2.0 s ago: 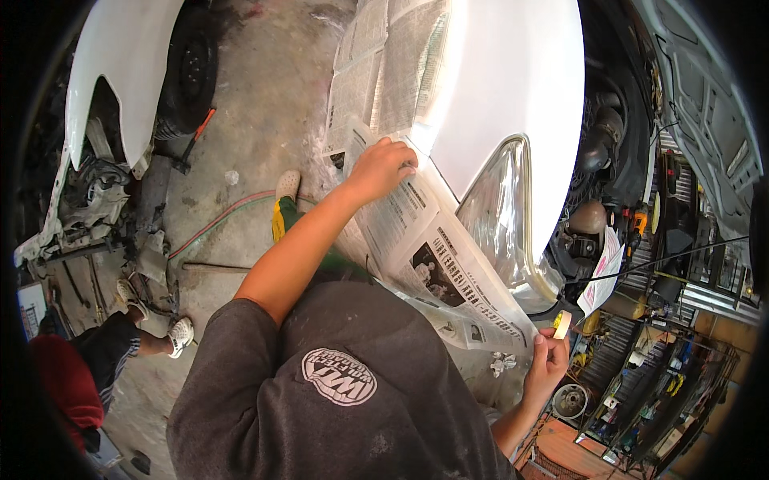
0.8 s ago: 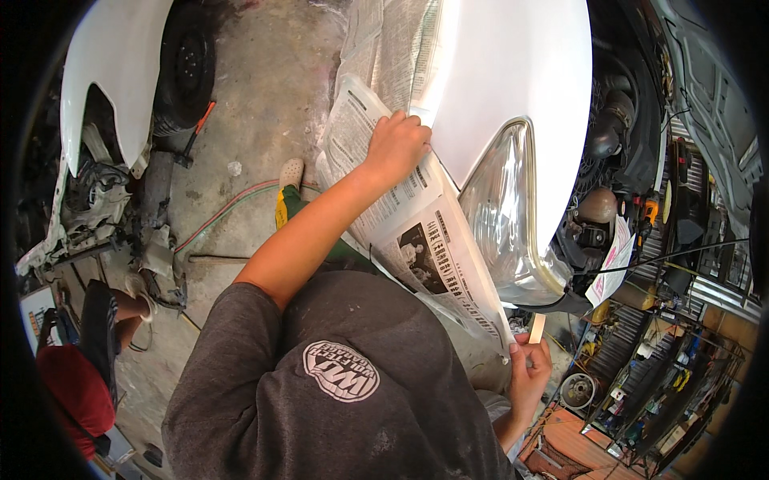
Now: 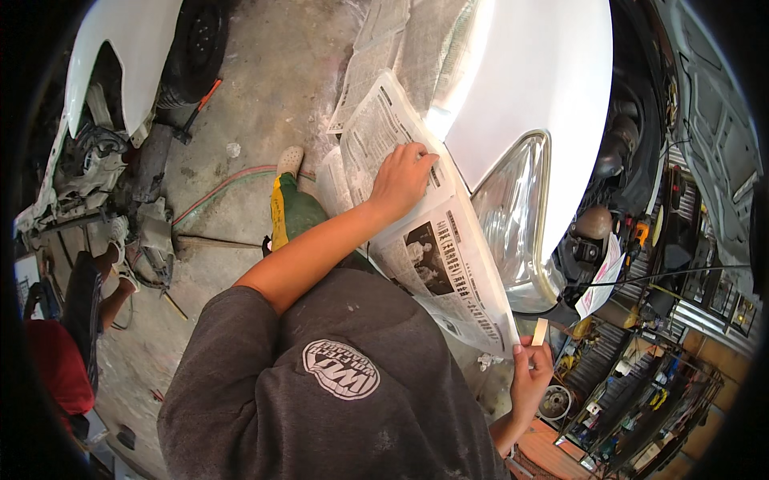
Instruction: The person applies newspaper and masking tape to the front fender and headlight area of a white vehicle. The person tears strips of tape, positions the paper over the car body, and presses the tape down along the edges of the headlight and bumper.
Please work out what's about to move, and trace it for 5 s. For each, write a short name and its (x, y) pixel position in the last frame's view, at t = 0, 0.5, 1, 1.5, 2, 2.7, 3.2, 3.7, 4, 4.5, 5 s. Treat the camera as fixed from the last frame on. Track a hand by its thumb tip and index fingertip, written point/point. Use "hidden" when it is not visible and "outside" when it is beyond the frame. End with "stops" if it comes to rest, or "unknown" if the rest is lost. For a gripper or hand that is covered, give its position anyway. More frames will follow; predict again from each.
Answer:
newspaper sheet with dark photo and taped edge: (418, 223) (421, 224) (423, 224) (423, 226) (418, 230) (421, 251) (424, 266) (448, 263) (448, 254) (452, 239) (449, 237)
roll of masking tape: (540, 332) (542, 333) (541, 334) (529, 341) (522, 339) (513, 335) (514, 328) (549, 332) (552, 303) (559, 316) (429, 311)
left hand: (426, 169)/(434, 155) (422, 169)/(442, 149) (431, 180)/(448, 161) (434, 181)/(453, 167) (436, 182)/(454, 170) (437, 206)/(462, 185) (441, 221)/(465, 193) (460, 255)/(465, 208) (442, 274)/(460, 224) (476, 298)/(502, 290) (382, 174)/(382, 169)
right hand: (518, 346)/(517, 354) (518, 347)/(518, 353) (519, 349)/(518, 354) (504, 366)/(508, 364) (499, 363)/(504, 371) (481, 370)/(489, 367) (480, 363)/(490, 362) (520, 344)/(522, 349) (527, 301)/(529, 304) (534, 298)/(541, 304) (446, 303)/(445, 288)

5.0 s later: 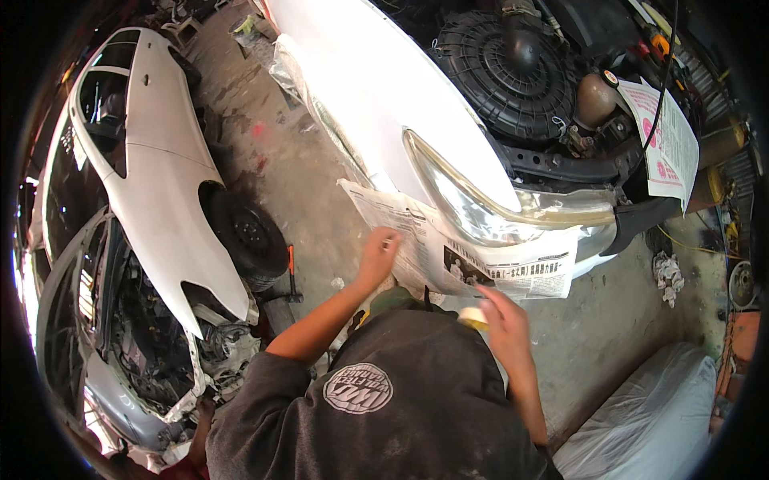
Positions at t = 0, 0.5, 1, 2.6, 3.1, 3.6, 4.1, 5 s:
newspaper sheet with dark photo and taped edge: (447, 252) (446, 251) (451, 253) (459, 249) (484, 250) stops
roll of masking tape: (473, 318) (401, 243) hidden hidden (461, 321) (511, 360) (557, 409) (562, 418)
left hand: (398, 240)/(398, 236) (374, 198)/(367, 185) (384, 196)/(368, 183) (357, 176)/(353, 167) (431, 306)/(439, 302) (492, 342)/(500, 339) (552, 397)/(556, 394) (561, 416)/(564, 414)
right hand: (483, 303)/(480, 290) (403, 227)/(411, 200) (409, 230)/(413, 200) (404, 229)/(405, 198) (445, 332)/(464, 316) (483, 365)/(504, 354) (538, 410)/(558, 403) (548, 417)/(558, 411)

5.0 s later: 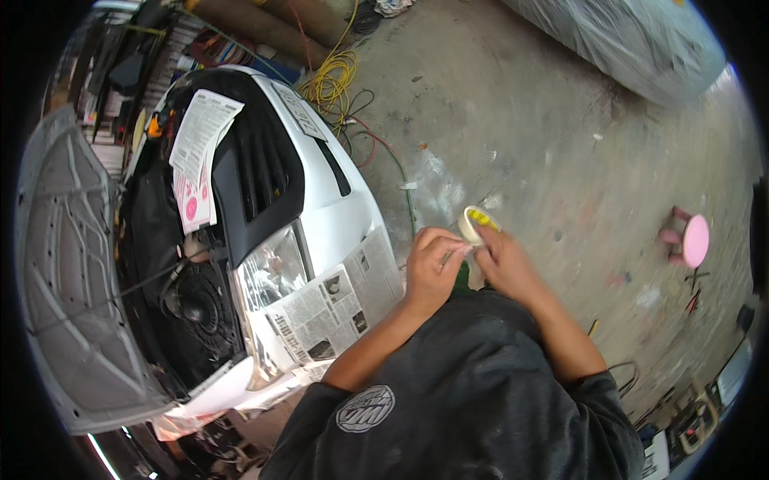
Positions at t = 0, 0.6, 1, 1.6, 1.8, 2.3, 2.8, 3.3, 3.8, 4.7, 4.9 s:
newspaper sheet with dark photo and taped edge: (327, 314) (346, 293) (350, 291) (337, 316) stops
roll of masking tape: (479, 226) (563, 321) (538, 329) (496, 255) (475, 223) (411, 137) (207, 114) (205, 131) (198, 127) (210, 129) (233, 128)
newspaper sheet with pink print: (192, 198) (192, 198) (192, 198) (192, 198) (192, 198) (192, 198) (192, 198) (197, 205) (200, 183) (183, 224) (225, 247)
folded black-and-white text newspaper: (204, 130) (204, 130) (204, 130) (204, 130) (204, 130) (204, 130) (196, 141) (195, 147) (193, 130) stops
left hand: (459, 246)/(454, 244) (362, 247)/(357, 235) (357, 246)/(356, 226) (410, 234)/(407, 227) (465, 283)/(469, 277) (412, 224)/(414, 212) (338, 208)/(340, 196) (225, 211)/(215, 228) (198, 181)/(209, 182) (231, 269)/(232, 288) (291, 255)/(296, 288)
right hand: (476, 250)/(475, 226) (551, 321)/(556, 320) (532, 330)/(536, 329) (550, 316)/(548, 307) (556, 280)/(555, 279) (394, 164)/(397, 152) (217, 154)/(199, 131) (217, 157)/(205, 148) (206, 137)/(206, 137) (235, 136)/(223, 144) (283, 116)/(283, 159)

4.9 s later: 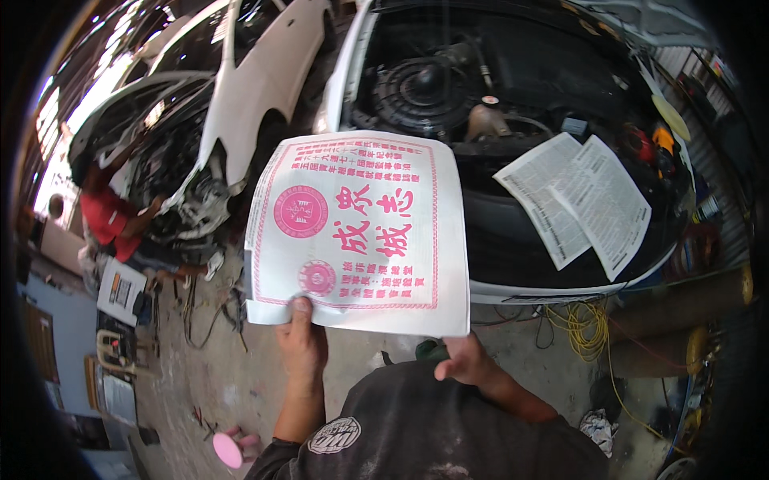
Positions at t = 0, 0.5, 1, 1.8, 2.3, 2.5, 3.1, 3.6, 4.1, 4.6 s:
roll of masking tape: (528, 276) (432, 347) (350, 392) (355, 386) (346, 391) (339, 394) (336, 398) (342, 395) (370, 380) (394, 367)
newspaper sheet with pink print: (358, 234) (345, 360) (316, 361) (324, 397) (311, 408) (314, 407) (316, 408) (323, 413) (332, 396) (302, 347)
newspaper sheet with orange print: hidden hidden (331, 369) hidden hidden hidden hidden hidden (339, 369) (356, 327)
left hand: (299, 298)/(295, 272) (352, 412)/(330, 392) (305, 383)/(319, 381) (313, 399)/(315, 393) (298, 395)/(312, 390) (301, 395)/(317, 389) (300, 399)/(316, 391) (309, 399)/(319, 389) (328, 392)/(327, 397) (275, 377)/(278, 371)
right hand: (438, 355)/(426, 313) (360, 364)/(358, 354) (327, 408)/(333, 381) (335, 398)/(337, 370) (321, 411)/(325, 389) (318, 417)/(318, 389) (321, 422)/(317, 393) (333, 417)/(327, 396) (342, 396)/(341, 389) (382, 344)/(385, 333)

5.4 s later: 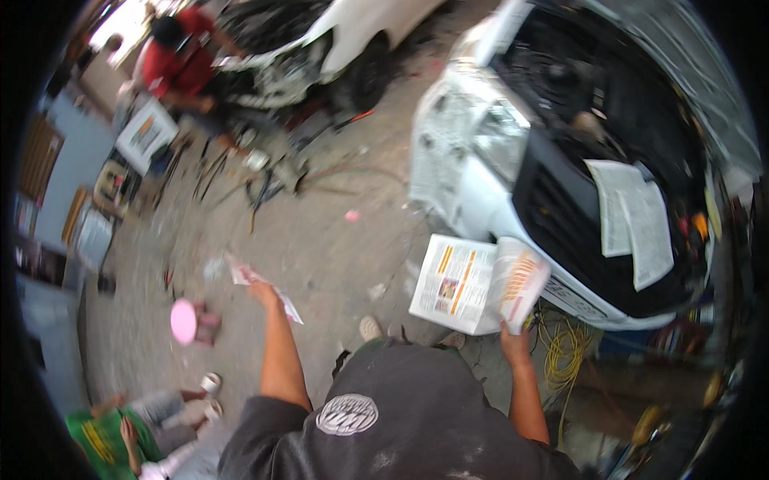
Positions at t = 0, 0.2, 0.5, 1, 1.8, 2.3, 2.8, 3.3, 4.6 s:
roll of masking tape: (511, 329) (524, 339) (536, 360) (570, 365) (567, 304) (485, 352) (474, 360) (467, 364) (651, 387)
newspaper sheet with pink print: (267, 292) (240, 154) (628, 80) (626, 214) stops
newspaper sheet with orange print: (481, 284) (489, 318) (508, 317) (543, 342) (477, 315) (446, 318) (436, 322) (434, 323) (497, 327)
left hand: (255, 278)/(256, 275) (287, 162)/(273, 146) (618, 158)/(648, 148) (610, 283)/(598, 281) (457, 314)/(455, 306) (451, 361)/(455, 339) (434, 377)/(443, 357) (429, 376)/(438, 360) (299, 207)/(313, 197)
right hand: (502, 321)/(506, 313) (506, 347)/(510, 339) (520, 367)/(520, 360) (556, 381)/(556, 367) (544, 302)/(550, 291) (446, 368)/(465, 341) (435, 377)/(454, 348) (432, 381)/(448, 354) (650, 395)/(648, 382)

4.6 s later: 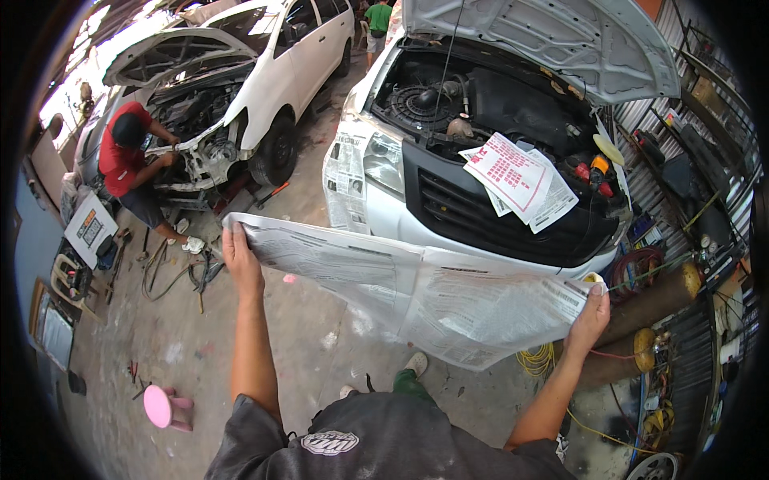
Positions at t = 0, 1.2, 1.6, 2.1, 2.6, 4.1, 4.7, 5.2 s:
roll of masking tape: (594, 282) hidden hidden hidden (618, 169) (503, 243) (542, 226) hidden
newspaper sheet with orange print: (415, 288) (511, 217) (527, 169) (521, 167) stops
large newspaper sheet with headline and photo: hidden (609, 312) (587, 305) (563, 294) (526, 281) (407, 189) (424, 180) (425, 183)
left hand: (238, 224)/(247, 218) (464, 134)/(463, 125) (466, 137)/(455, 131) (578, 296)/(591, 278) (427, 304)/(428, 300) (345, 135)/(345, 137) (352, 134)/(350, 137) (362, 135)/(359, 134)
right hand: (597, 288)/(589, 281) (722, 350)/(716, 349) (706, 302)/(703, 298) (665, 263)/(662, 251) (615, 197)/(617, 194) (504, 245)/(502, 245) (529, 220)/(528, 223) (544, 240)/(546, 237)

